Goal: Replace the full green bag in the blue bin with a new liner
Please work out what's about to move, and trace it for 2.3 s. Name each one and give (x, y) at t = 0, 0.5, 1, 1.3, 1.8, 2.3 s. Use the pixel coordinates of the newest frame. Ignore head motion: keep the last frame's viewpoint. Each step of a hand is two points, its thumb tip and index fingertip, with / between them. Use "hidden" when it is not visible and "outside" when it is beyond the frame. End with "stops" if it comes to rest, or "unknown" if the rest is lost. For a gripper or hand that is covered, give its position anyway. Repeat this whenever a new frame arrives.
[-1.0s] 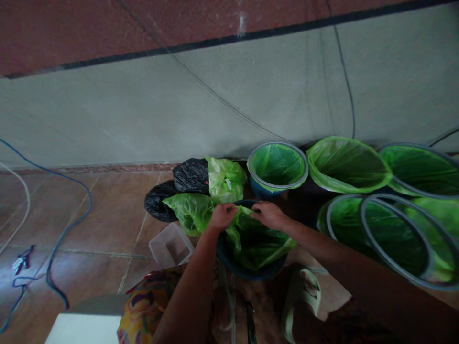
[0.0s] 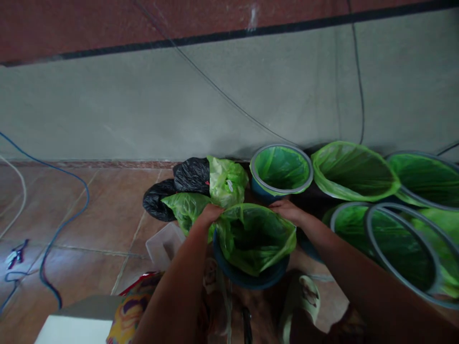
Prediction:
left hand: (225, 210)/(223, 214) (222, 216)/(222, 216) (216, 224)/(216, 216) (266, 268)/(267, 258) (258, 281)/(259, 281) (250, 305)/(254, 300)
right hand: (269, 211)/(266, 212) (288, 238)/(280, 236) (297, 243)/(286, 236) (287, 257)/(278, 257) (287, 264)/(283, 263) (284, 279)/(278, 275)

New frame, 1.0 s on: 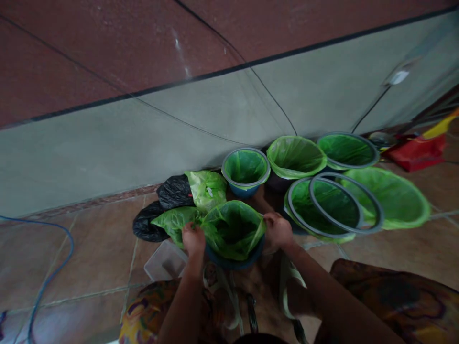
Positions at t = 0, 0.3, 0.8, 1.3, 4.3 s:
left hand: (202, 227)/(202, 221) (250, 250)/(251, 243) (245, 262)/(247, 262) (243, 284)/(247, 280) unknown
right hand: (268, 223)/(261, 221) (263, 236)/(258, 239) (266, 242)/(263, 242) (267, 255)/(261, 254) (264, 255)/(263, 256)

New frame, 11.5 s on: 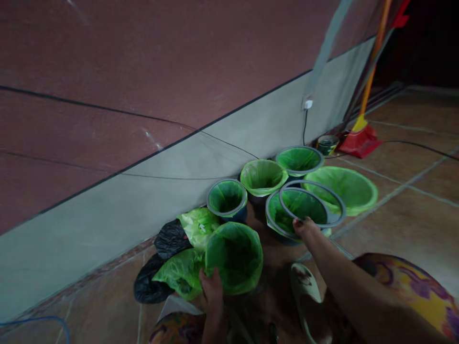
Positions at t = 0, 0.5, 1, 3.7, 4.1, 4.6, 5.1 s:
gray plastic bin rim ring: (281, 210) (243, 215) (230, 246) (235, 257) stops

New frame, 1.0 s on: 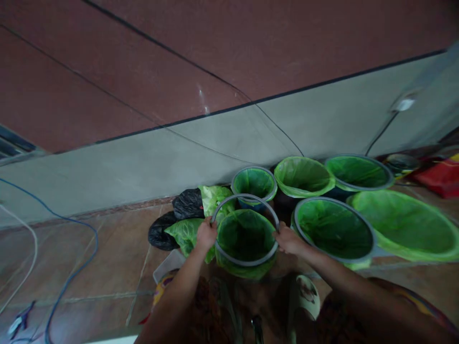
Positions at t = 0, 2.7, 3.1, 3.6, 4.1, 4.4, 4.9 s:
gray plastic bin rim ring: (245, 230) (247, 242) stops
left hand: (215, 222)/(215, 219) (225, 269)/(233, 265) (222, 259)/(229, 262) (231, 258)/(230, 262) (234, 265)/(224, 256) (227, 266)/(217, 251) (223, 261)/(225, 251)
right hand: (274, 233)/(274, 230) (247, 260)/(245, 255) (239, 272)/(238, 265) (238, 270)/(238, 263) (240, 272)/(240, 268) (239, 271)/(235, 262) (237, 270)/(234, 262)

